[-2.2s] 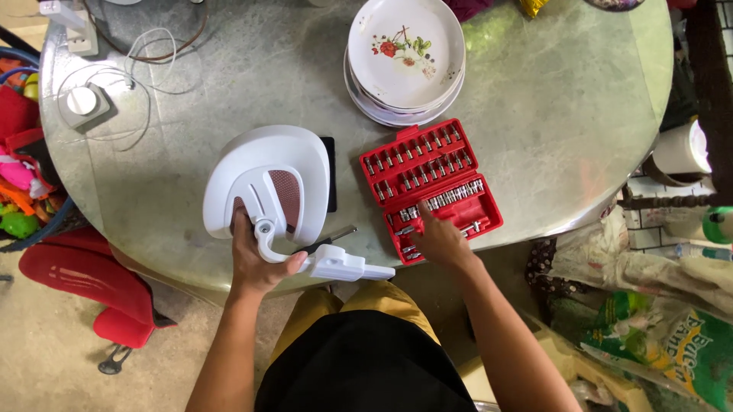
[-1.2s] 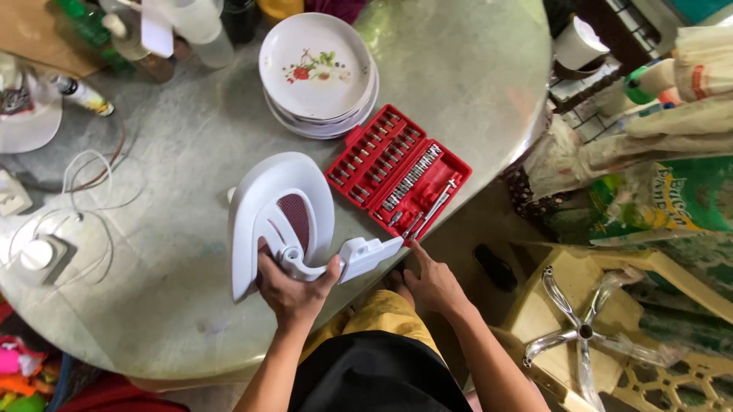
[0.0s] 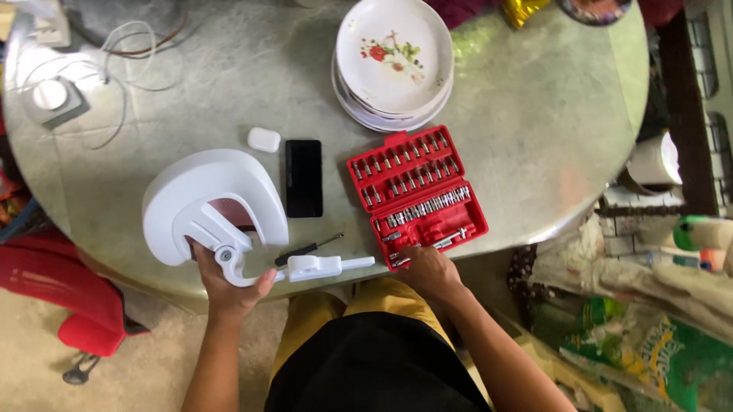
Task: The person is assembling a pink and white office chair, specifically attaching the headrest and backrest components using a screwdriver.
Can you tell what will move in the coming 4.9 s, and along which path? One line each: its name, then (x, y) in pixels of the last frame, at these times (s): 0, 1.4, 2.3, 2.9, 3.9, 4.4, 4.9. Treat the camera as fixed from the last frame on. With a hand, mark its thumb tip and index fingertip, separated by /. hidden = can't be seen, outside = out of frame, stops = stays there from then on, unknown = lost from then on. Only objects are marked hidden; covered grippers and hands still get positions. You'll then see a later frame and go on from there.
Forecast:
pink mesh headrest with white frame and bracket: (220, 214) (186, 204) (204, 223) (167, 232) outside outside outside
black-handled screwdriver: (307, 248) (307, 248) (325, 234) (308, 228) hidden hidden hidden
left hand: (271, 273)/(204, 223) (206, 272)/(189, 207) (206, 289)/(196, 218) (233, 273)/(163, 239) outside outside outside
right hand: (394, 274)/(402, 258) (358, 254)/(363, 237) (316, 239)/(325, 242) (334, 207)/(329, 221) outside outside outside

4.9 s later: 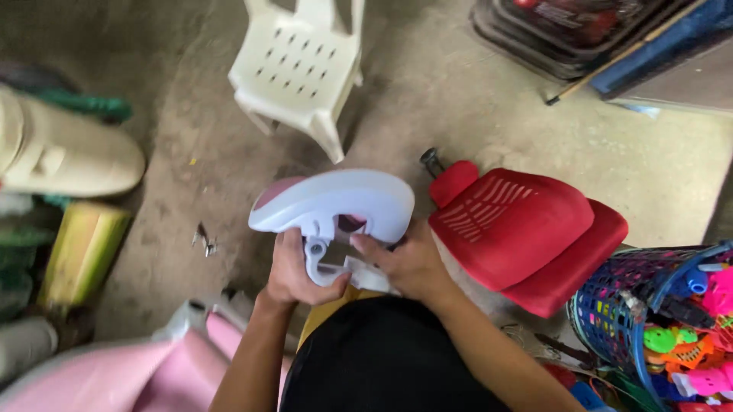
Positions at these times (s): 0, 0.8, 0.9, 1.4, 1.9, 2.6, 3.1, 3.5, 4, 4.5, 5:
pink mesh headrest with white frame and bracket: (334, 217) (329, 104) (325, 106) (394, 70) (404, 75) (419, 89) (498, 76) (475, 144) (463, 122) (461, 135) (457, 150)
left hand: (343, 273)/(322, 209) (322, 166)/(323, 136) (330, 173)/(327, 140) (314, 108)/(309, 88) (371, 130)/(378, 133) (363, 139)/(376, 148) (362, 120)/(395, 134) (367, 116)/(399, 144) (353, 105)/(404, 114) (346, 98)/(403, 122) (341, 107)/(398, 134)
right hand: (354, 241)/(361, 213) (335, 155)/(318, 122) (336, 160)/(312, 130) (444, 81)/(436, 79) (456, 109)/(438, 104) (475, 103)/(461, 90) (512, 75)/(568, 13) outside/(549, 19) outside outside outside/(507, 8)

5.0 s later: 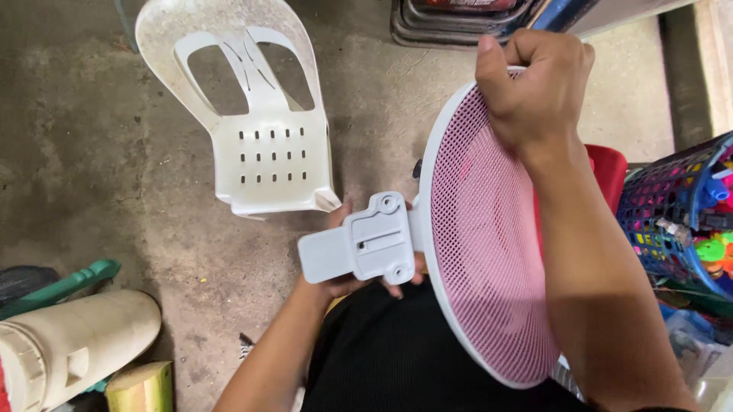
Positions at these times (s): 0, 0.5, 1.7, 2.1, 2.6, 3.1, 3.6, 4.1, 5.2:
pink mesh headrest with white frame and bracket: (483, 227) (481, 223) (470, 148) (475, 150) (445, 125) (410, 143) (184, 321) outside outside
left hand: (343, 195)/(408, 208) (261, 211)/(388, 195) (481, 308)/(419, 206) (497, 347)/(418, 192) (458, 262)/(404, 150) (466, 278)/(386, 176) (333, 367)/(222, 360) outside outside
right hand: (492, 53)/(504, 84) (494, 29)/(530, 72) (598, 81)/(565, 101) (590, 84)/(547, 97) (492, 158)/(525, 114) (457, 202)/(414, 156) (264, 308)/(248, 301) outside outside

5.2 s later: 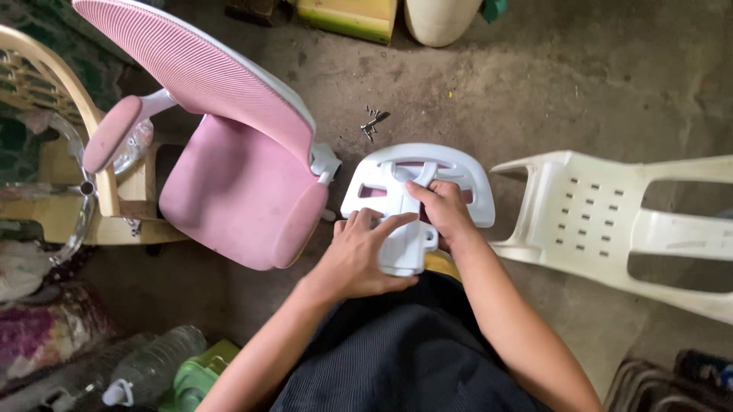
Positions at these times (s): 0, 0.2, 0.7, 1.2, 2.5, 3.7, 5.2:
pink mesh headrest with white frame and bracket: (417, 191) (420, 192) (395, 221) (281, 308) (206, 206) (241, 238) (263, 237)
left hand: (409, 282)/(410, 214) (425, 293)/(414, 217) (433, 342)/(407, 265) (344, 411)/(293, 345) (256, 263)/(219, 234) (212, 244)/(228, 235) (235, 244)/(240, 243)
right hand: (410, 183)/(402, 189) (415, 185)/(407, 193) (392, 226)/(379, 230) (281, 329)/(280, 314) (247, 261)/(235, 222) (243, 213)/(245, 221) (257, 217)/(259, 224)

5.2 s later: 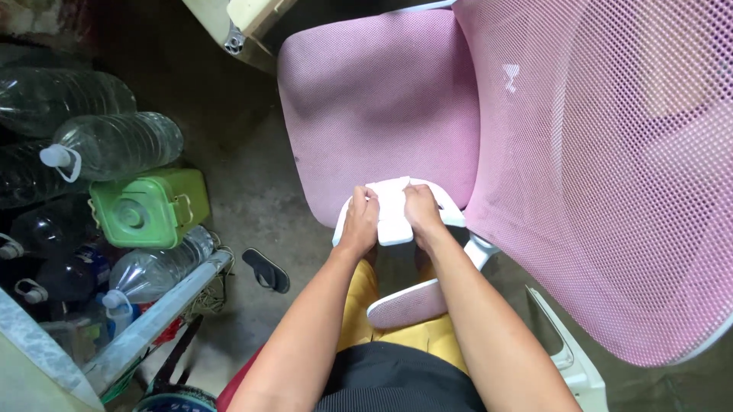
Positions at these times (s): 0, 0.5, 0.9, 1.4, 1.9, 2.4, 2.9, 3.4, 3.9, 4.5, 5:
pink mesh headrest with white frame and bracket: (397, 213) (399, 220) (402, 226) (399, 228) (397, 238) (398, 232) (391, 350) (405, 389) (405, 382) (411, 395) (416, 391)
left hand: (372, 199)/(372, 196) (372, 205)/(375, 199) (393, 277)/(380, 216) (408, 315)/(385, 234) (399, 301)/(389, 251) (382, 209)/(373, 198) (361, 159)/(339, 225) (376, 228)/(364, 264) (386, 252)/(381, 274) (394, 286)/(395, 279) (396, 288)/(395, 276)
right hand: (407, 186)/(399, 191) (425, 188)/(417, 195) (413, 279)/(417, 208) (431, 315)/(415, 226) (416, 307)/(418, 255) (413, 202)/(415, 189) (419, 210)/(409, 240) (421, 243)/(415, 274) (416, 259)/(410, 278) (409, 297)/(408, 271) (412, 297)/(412, 269)

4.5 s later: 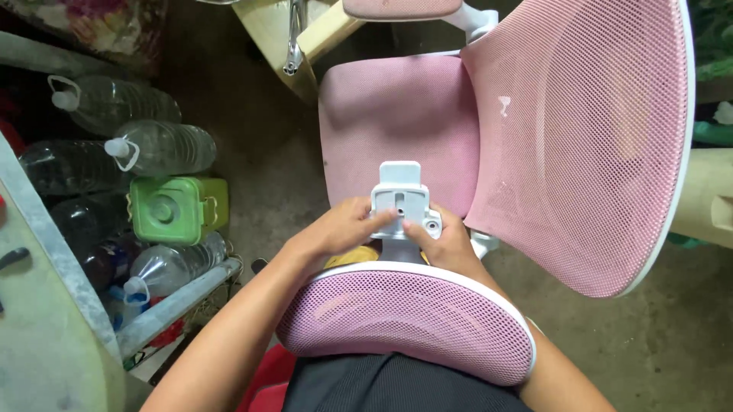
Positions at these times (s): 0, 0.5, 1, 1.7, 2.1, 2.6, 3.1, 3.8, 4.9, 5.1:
pink mesh headrest with white frame and bracket: (404, 309) (408, 311) (430, 313) (487, 386) (402, 401) outside (141, 408) (168, 322) (152, 311) (151, 311)
small metal socket bit: hidden hidden hidden hidden hidden hidden hidden hidden outside (6, 298)
left hand: (393, 214)/(393, 218) (395, 221)/(393, 220) (399, 234)/(401, 227) (369, 348)/(390, 311) outside/(310, 371) outside/(202, 394) (87, 391)/(110, 362) (111, 329)/(145, 323) (112, 333)/(141, 345) (110, 338)/(142, 349)
right hand: (405, 225)/(404, 211) (407, 229)/(407, 212) (419, 227)/(415, 217) (414, 302)/(403, 299) (382, 297)/(352, 332) (196, 376)/(197, 366) (47, 362)/(53, 328) (46, 283)/(62, 273) outside outside/(3, 296)

